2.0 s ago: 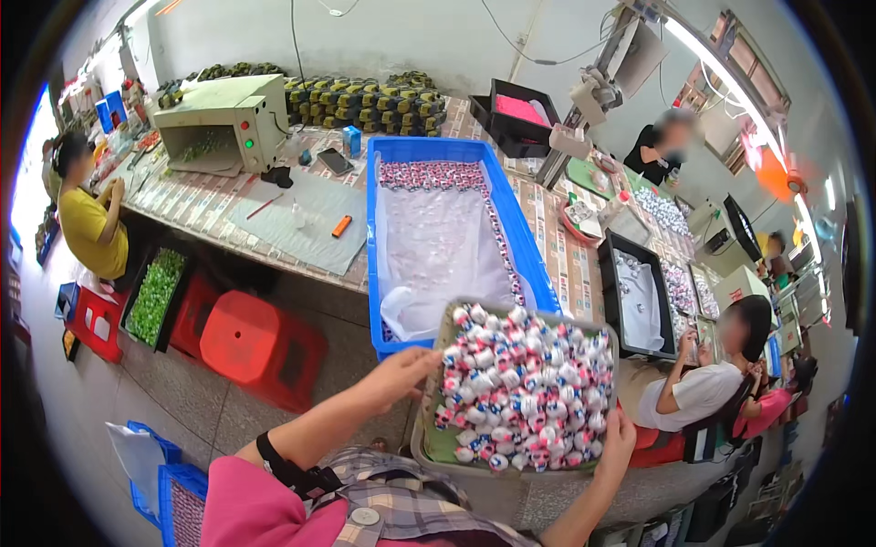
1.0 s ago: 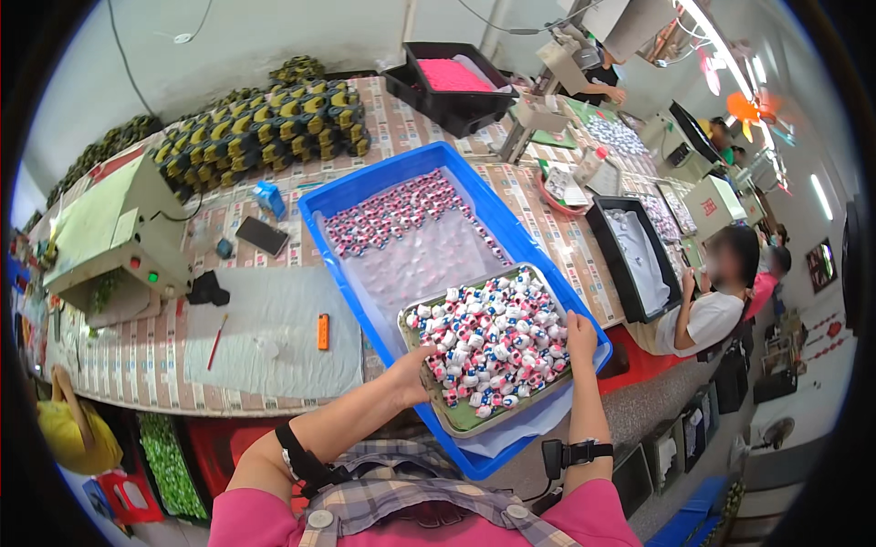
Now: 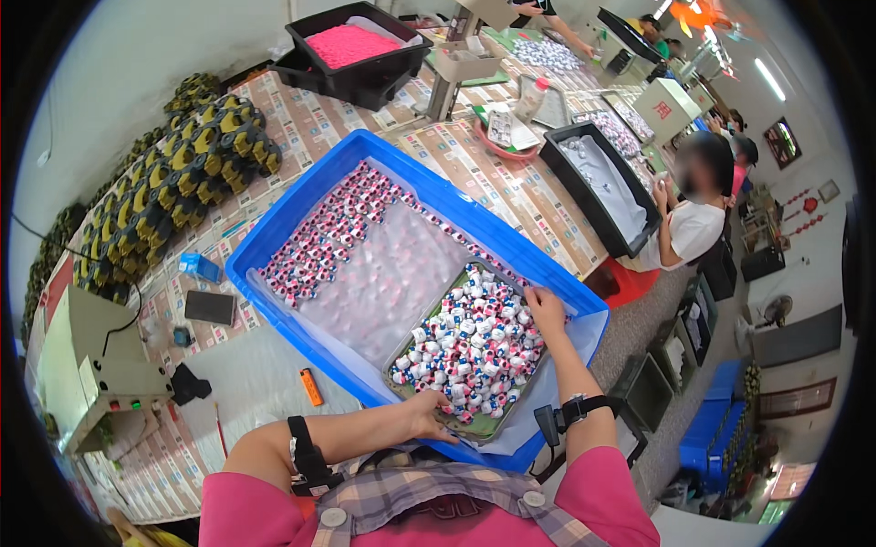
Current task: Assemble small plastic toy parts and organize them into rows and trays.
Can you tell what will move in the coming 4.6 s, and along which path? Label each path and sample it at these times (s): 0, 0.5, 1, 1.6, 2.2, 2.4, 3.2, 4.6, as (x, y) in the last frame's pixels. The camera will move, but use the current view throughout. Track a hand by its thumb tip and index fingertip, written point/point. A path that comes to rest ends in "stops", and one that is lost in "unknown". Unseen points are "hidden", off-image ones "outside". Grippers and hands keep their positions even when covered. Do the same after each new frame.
small white-pink toy part: hidden hidden hidden hidden (425, 253) (392, 240) hidden hidden
small white-pink toy part: hidden hidden hidden (523, 280) (475, 245) (438, 223) (407, 200) hidden
left hand: (453, 406)/(451, 406) (436, 294)/(441, 294) (456, 273)/(461, 264) (474, 280)/(478, 271) (429, 265)/(427, 251) (396, 247)/(389, 234) (400, 217)/(385, 210) (394, 243)/(385, 230)
right hand: (527, 290)/(531, 293) (507, 278)/(507, 273) (474, 282)/(483, 270) (523, 280)/(523, 268) (474, 249)/(470, 239) (436, 231)/(436, 220) (411, 211)/(407, 198) (406, 241)/(412, 229)

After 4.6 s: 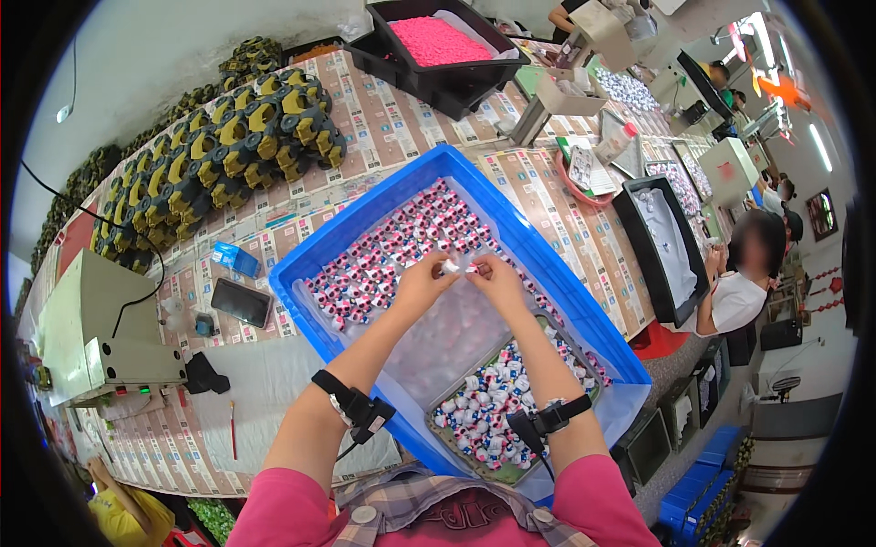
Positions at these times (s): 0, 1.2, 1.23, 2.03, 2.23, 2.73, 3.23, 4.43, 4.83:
small white-pink toy part: hidden hidden hidden (448, 285) (420, 278) (417, 277) hidden hidden hidden
small white-pink toy part: hidden hidden hidden (516, 303) (455, 282) (435, 272) hidden hidden hidden
left hand: (458, 278)/(449, 261) (466, 278)/(464, 268) (475, 288)/(475, 279) (466, 296)/(454, 285) (431, 285)/(425, 274) (422, 284)/(411, 275) (426, 281)/(417, 270) (504, 327)/(494, 313) (403, 301)/(389, 294)
right hand: (468, 276)/(476, 264) (545, 333)/(551, 329) (540, 336)/(548, 330) (513, 310)/(515, 295) (453, 291)/(450, 276) (434, 280)/(440, 264) (442, 280)/(444, 262) (531, 307)/(536, 290) (418, 298)/(416, 284)

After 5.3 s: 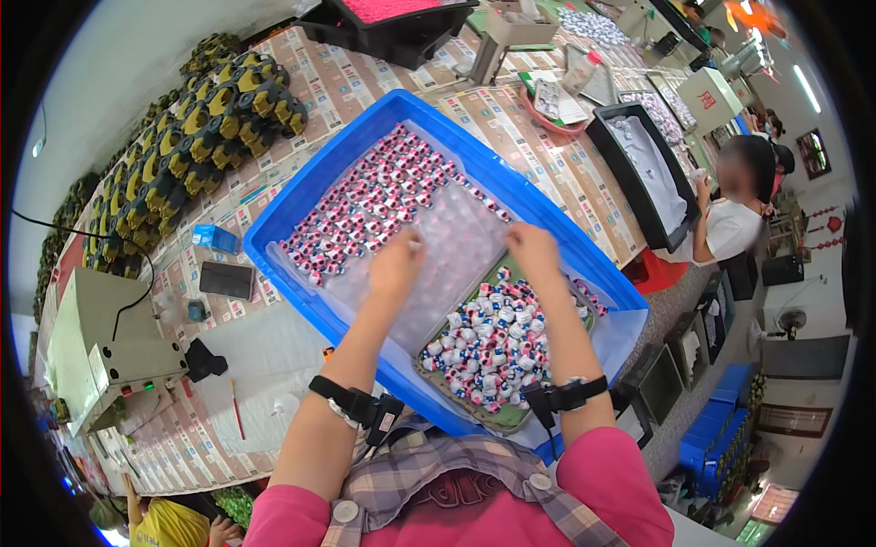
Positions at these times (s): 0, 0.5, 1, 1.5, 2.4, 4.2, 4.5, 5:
small white-pink toy part: hidden hidden hidden hidden (500, 272) (357, 272) (346, 266) hidden
left hand: (424, 253)/(417, 246) (505, 275)/(504, 271) (361, 262)/(351, 254) (351, 267)/(342, 261) (478, 289)/(477, 282) (337, 273)/(341, 265) (327, 292)/(332, 280) (342, 282)/(339, 274)
right hand: (505, 239)/(505, 234) (529, 267)/(530, 264) (384, 265)/(380, 250) (362, 265)/(359, 258) (503, 280)/(498, 270) (360, 281)/(361, 266) (348, 289)/(345, 273) (377, 277)/(379, 270)

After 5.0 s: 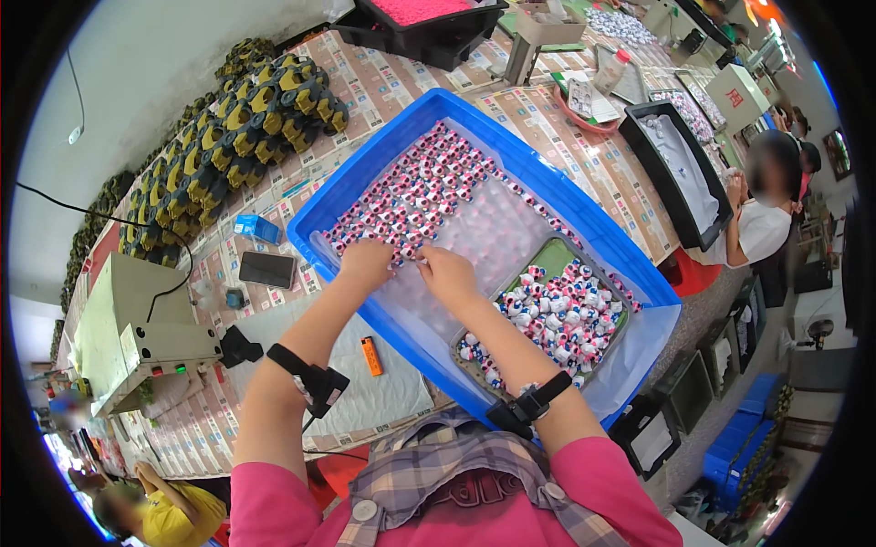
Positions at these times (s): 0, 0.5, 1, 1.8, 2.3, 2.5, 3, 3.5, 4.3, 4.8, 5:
small white-pink toy part: hidden hidden hidden (522, 266) (473, 195) hidden hidden hidden hidden hidden hidden
small white-pink toy part: hidden hidden hidden (541, 264) (488, 188) hidden hidden hidden hidden hidden hidden
left hand: (385, 272)/(382, 263) (387, 264)/(375, 253) (441, 251)/(430, 248) (517, 272)/(521, 259) (478, 201)/(469, 204) (475, 201)/(466, 199) (477, 192)/(472, 188) (531, 283)/(535, 277) (464, 214)/(463, 208) (481, 218)/(481, 207) (548, 268)/(553, 261)
right hand: (420, 265)/(422, 259) (465, 273)/(466, 266) (569, 259)/(567, 256) (541, 269)/(545, 255) (493, 194)/(494, 183) (490, 193)/(489, 185) (563, 229)/(561, 223) (566, 269)/(562, 266) (471, 211)/(477, 203) (568, 225)/(568, 222) (580, 269)/(584, 261)

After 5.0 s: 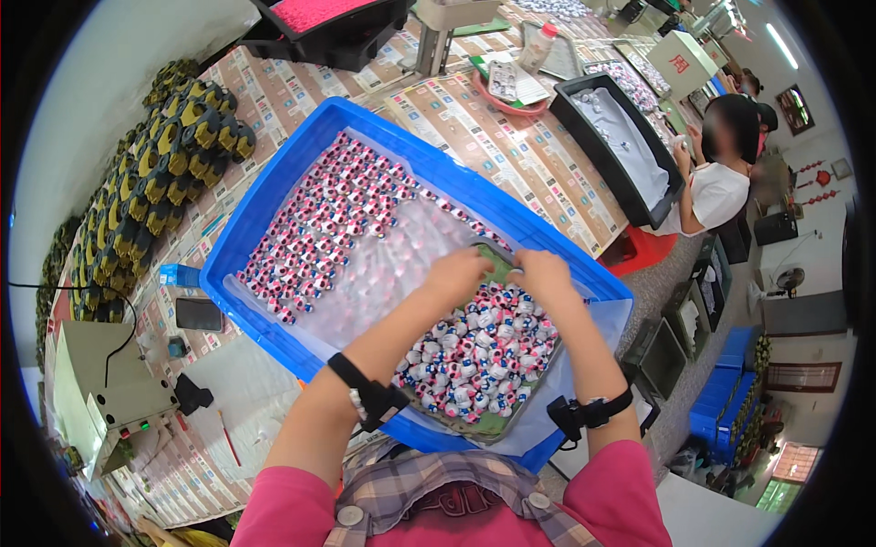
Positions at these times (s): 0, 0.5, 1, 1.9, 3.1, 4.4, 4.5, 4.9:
small white-pink toy part: hidden (483, 261) (357, 248) hidden hidden hidden hidden hidden
small white-pink toy part: hidden (498, 239) (373, 252) hidden hidden hidden hidden hidden
left hand: (479, 277)/(484, 268) (479, 271)/(476, 255) (359, 257)/(352, 246) (487, 302)/(480, 293) (348, 285)/(344, 270) (473, 283)/(474, 271) (481, 284)/(483, 274) (414, 269)/(408, 262)
right hand: (516, 272)/(519, 262) (503, 243)/(497, 235) (374, 246)/(375, 251) (505, 289)/(493, 284) (362, 276)/(366, 260) (500, 284)/(500, 269) (503, 294)/(502, 279) (455, 275)/(451, 261)

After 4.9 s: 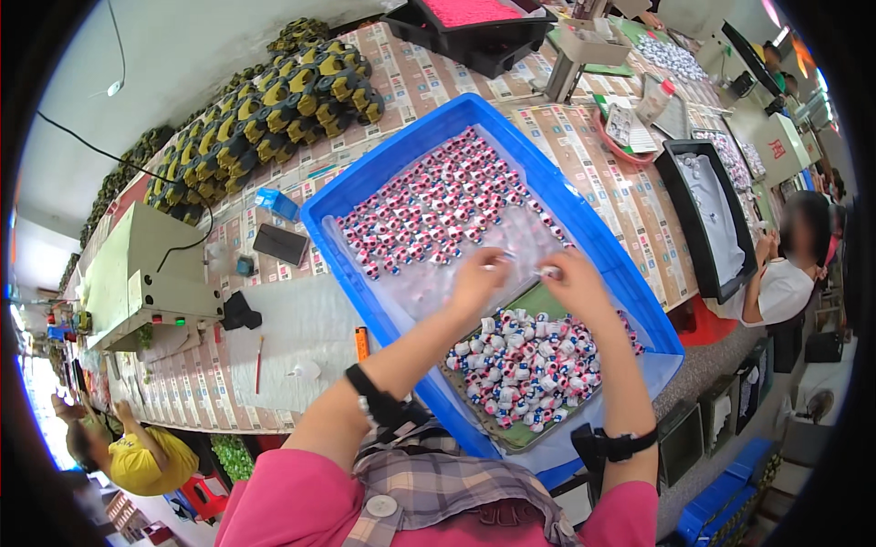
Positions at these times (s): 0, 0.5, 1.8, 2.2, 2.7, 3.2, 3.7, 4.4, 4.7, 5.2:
left hand: (509, 268)/(505, 261) (416, 264)/(418, 263) (483, 260)/(484, 253) (389, 283)/(397, 275) (388, 284)/(395, 276) (391, 284)/(396, 270) (422, 278)/(414, 264) (409, 282)/(414, 270) (408, 286)/(421, 273) (404, 272)/(408, 268)
right hand: (544, 285)/(545, 271) (428, 265)/(427, 260) (537, 280)/(531, 272) (424, 289)/(420, 272) (413, 285)/(412, 274) (423, 277)/(424, 272) (525, 260)/(527, 257) (470, 282)/(467, 275) (424, 272)/(419, 272) (428, 271)/(429, 270)

